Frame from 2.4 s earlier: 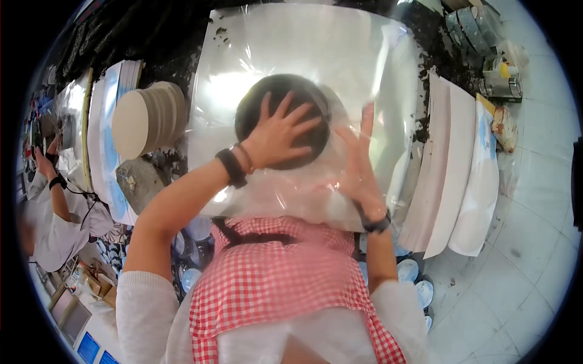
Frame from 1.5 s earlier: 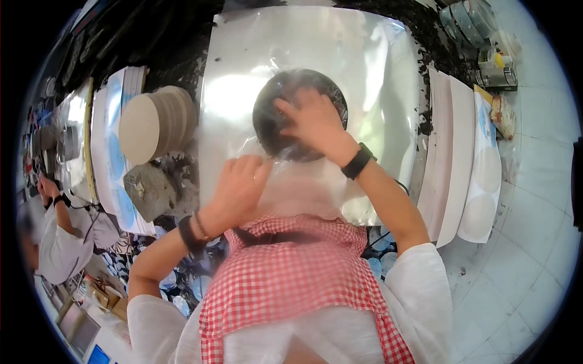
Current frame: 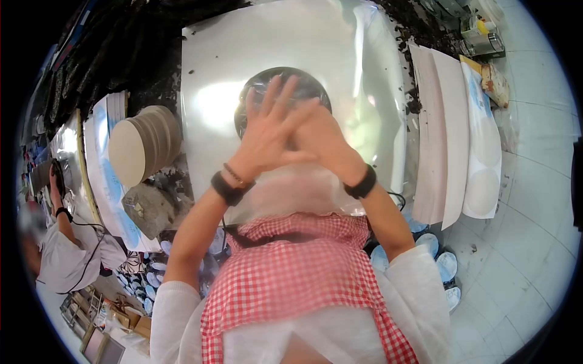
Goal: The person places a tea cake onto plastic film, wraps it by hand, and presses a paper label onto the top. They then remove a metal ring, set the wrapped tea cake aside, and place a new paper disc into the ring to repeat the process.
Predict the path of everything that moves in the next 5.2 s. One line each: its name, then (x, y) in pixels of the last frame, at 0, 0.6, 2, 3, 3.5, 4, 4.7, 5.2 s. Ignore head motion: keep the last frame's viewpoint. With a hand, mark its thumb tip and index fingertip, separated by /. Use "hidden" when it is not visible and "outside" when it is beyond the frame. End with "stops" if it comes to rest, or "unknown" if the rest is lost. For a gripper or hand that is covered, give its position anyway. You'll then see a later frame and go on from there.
dark round tea cake: (283, 111) (277, 120) (276, 123) (271, 121) (268, 120) (267, 123) (269, 127) hidden
metal ring mold: (283, 112) (283, 112) (283, 112) (283, 112) (283, 112) (273, 121) (357, 121) (345, 113)
round blue paper label: hidden (492, 98) (521, 89) (264, 125) (262, 122) (265, 124) (271, 138) hidden
clear plastic film sheet: (283, 113) (277, 120) (276, 123) hidden hidden hidden (269, 127) hidden
left hand: (319, 151)/(313, 104) (288, 132)/(302, 109) (288, 132)/(288, 97) (283, 132)/(279, 102) (254, 131)/(253, 102) (267, 117)/(260, 86) (248, 144)/(226, 114) (246, 217)/(240, 206)
right hand: (287, 131)/(291, 120) (461, 87)/(471, 86) (542, 103)/(543, 108) (284, 152)/(274, 115) (250, 124)/(252, 89) (294, 139)/(299, 136) (393, 146)/(396, 145) (338, 164)/(339, 164)

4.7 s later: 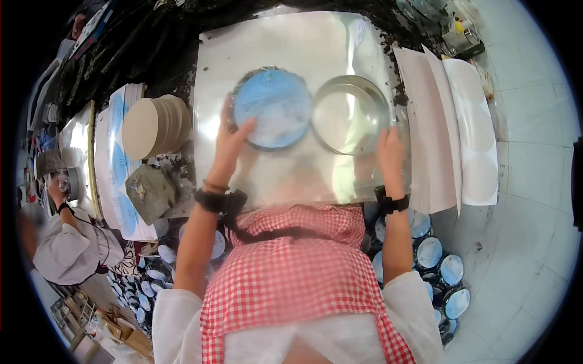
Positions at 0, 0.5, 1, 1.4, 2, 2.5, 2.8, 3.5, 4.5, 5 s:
dark round tea cake: hidden hidden hidden hidden outside outside outside hidden (269, 74) (270, 69)
metal ring mold: (351, 116) (338, 104) (276, 155) (279, 92) stops
clear plastic film sheet: hidden (284, 117) (291, 95) (290, 110) stops
beige paper disc: hidden hidden hidden (140, 128) (140, 128) (251, 94) (274, 86) (277, 99) hidden hidden
left hand: (253, 119)/(235, 97) (246, 202)/(240, 189) (235, 108)/(218, 116) (224, 195)/(231, 182) (155, 156)/(148, 126) (238, 128)/(245, 112) (294, 110)/(301, 85) (301, 150)/(292, 134) (309, 109)/(315, 89) (308, 122)/(313, 98)
right hand: (384, 130)/(387, 132) (333, 144)/(334, 144) (312, 183)/(303, 181) (300, 191)/(292, 163) outside outside outside outside (307, 131)/(297, 118) (279, 73)/(278, 65)

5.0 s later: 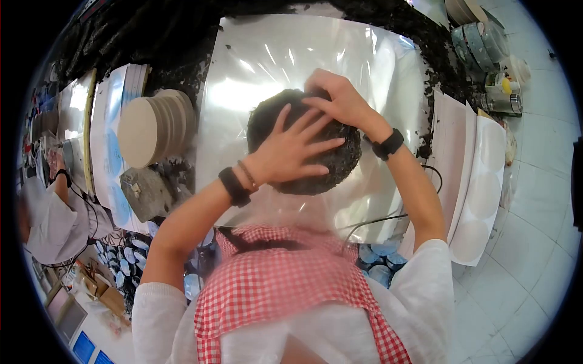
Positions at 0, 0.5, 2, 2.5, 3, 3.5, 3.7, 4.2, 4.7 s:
dark round tea cake: (304, 142) (301, 147) (288, 159) (299, 170) (301, 156) (302, 165) (301, 161) (303, 167) (308, 150)
clear plastic film sheet: (310, 127) (310, 127) (310, 127) (306, 143) (300, 140) (295, 136) (297, 135) (291, 135) (303, 147)
left hand: (326, 171)/(338, 142) (325, 169)/(342, 140) (316, 169)/(321, 141) (316, 179)/(322, 156) (315, 174)/(323, 149) (281, 183)/(276, 178) (279, 179)/(271, 173) (269, 264)/(280, 260) (301, 159)/(298, 156)
right hand: (307, 103)/(309, 92) (278, 113)/(271, 108) (352, 204)/(358, 194) (357, 129)/(343, 118) (337, 183)/(368, 145) (291, 155)/(289, 142) (289, 159)/(286, 135) (291, 170)/(283, 136) (294, 153)/(297, 136)

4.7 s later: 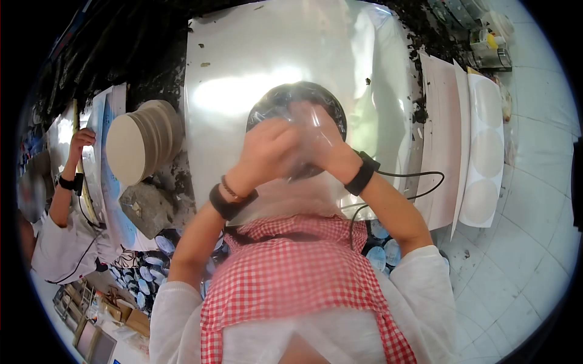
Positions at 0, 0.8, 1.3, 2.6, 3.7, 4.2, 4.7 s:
dark round tea cake: (297, 129) (296, 131) (294, 127) (282, 123) (295, 133) stops
round blue paper label: hidden hidden hidden (478, 188) (405, 113) (294, 135) (289, 135)
white label backing sheet: (485, 151) (485, 151) (477, 135) hidden (480, 148) stops
left hand: (293, 142)/(289, 140) (317, 143)/(325, 115) (305, 133)/(319, 112) (301, 129)/(292, 125) (311, 137)/(307, 101) (291, 142)/(297, 117) (269, 147)/(272, 119)
right hand: (286, 139)/(286, 120) (366, 156)/(366, 142) (461, 190)/(474, 181) (462, 194)/(464, 193) (393, 151)/(394, 128) (311, 177)/(302, 147) (275, 136)/(279, 101)

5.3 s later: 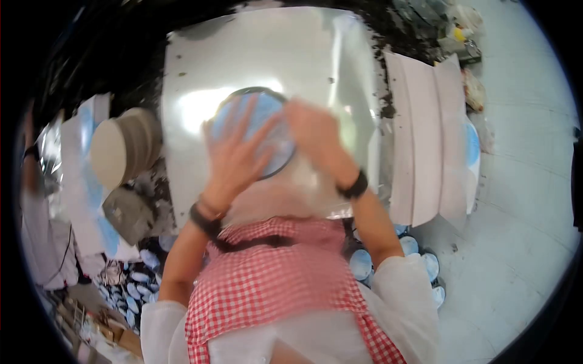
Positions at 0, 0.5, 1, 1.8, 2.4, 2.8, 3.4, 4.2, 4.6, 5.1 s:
dark round tea cake: hidden hidden hidden hidden hidden outside outside (248, 127) (251, 120) (251, 119)
metal ring mold: (255, 133) (356, 138) (311, 123) (258, 121) stops
clear plastic film sheet: hidden hidden (263, 141) (263, 115) stops
beige paper disc: (108, 154) (108, 154) (108, 154) (108, 154) (109, 155) (110, 162) (252, 120) hidden hidden hidden
left hand: (270, 144)/(274, 115) (209, 130)/(175, 108) (185, 280)/(187, 270) (214, 204)/(187, 192) (136, 184)/(120, 159) (109, 185)/(102, 165) (274, 145)/(281, 114) (242, 126)/(243, 113) (252, 129)/(254, 115) (282, 144)/(287, 107)
right hand: (281, 121)/(290, 116) (388, 149)/(391, 145) (306, 168)/(306, 162) (274, 171)/(269, 160) (321, 205)/(317, 182) (198, 13)/outside outside (272, 167)/(256, 143) (264, 116)/(257, 104) (262, 72)/(256, 61)

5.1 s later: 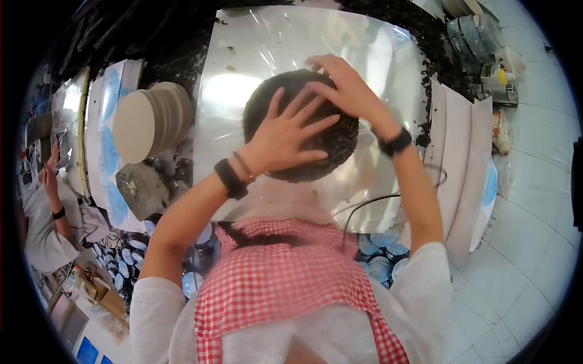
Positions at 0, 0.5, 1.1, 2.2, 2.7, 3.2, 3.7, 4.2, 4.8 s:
dark round tea cake: (301, 126) (303, 128) (294, 126) (294, 134) (292, 137) (301, 131) (301, 132) (304, 131) (305, 136)
clear plastic film sheet: (305, 118) (305, 118) (305, 118) (306, 128) (293, 123) (291, 124) (280, 119) (298, 128) (296, 133)
left hand: (323, 154)/(335, 119) (323, 153)/(332, 117) (320, 146)/(321, 118) (315, 159)/(325, 134) (309, 150)/(321, 122) (271, 162)/(272, 148) (231, 219)/(235, 207) (288, 134)/(281, 117) (304, 148)/(311, 123)
right hand: (318, 77)/(314, 64) (338, 85)/(337, 76) (324, 120)/(330, 108) (390, 158)/(395, 129) (288, 149)/(297, 137) (291, 145)/(287, 122) (295, 147)/(281, 117) (300, 155)/(287, 121) (297, 156)/(301, 146)

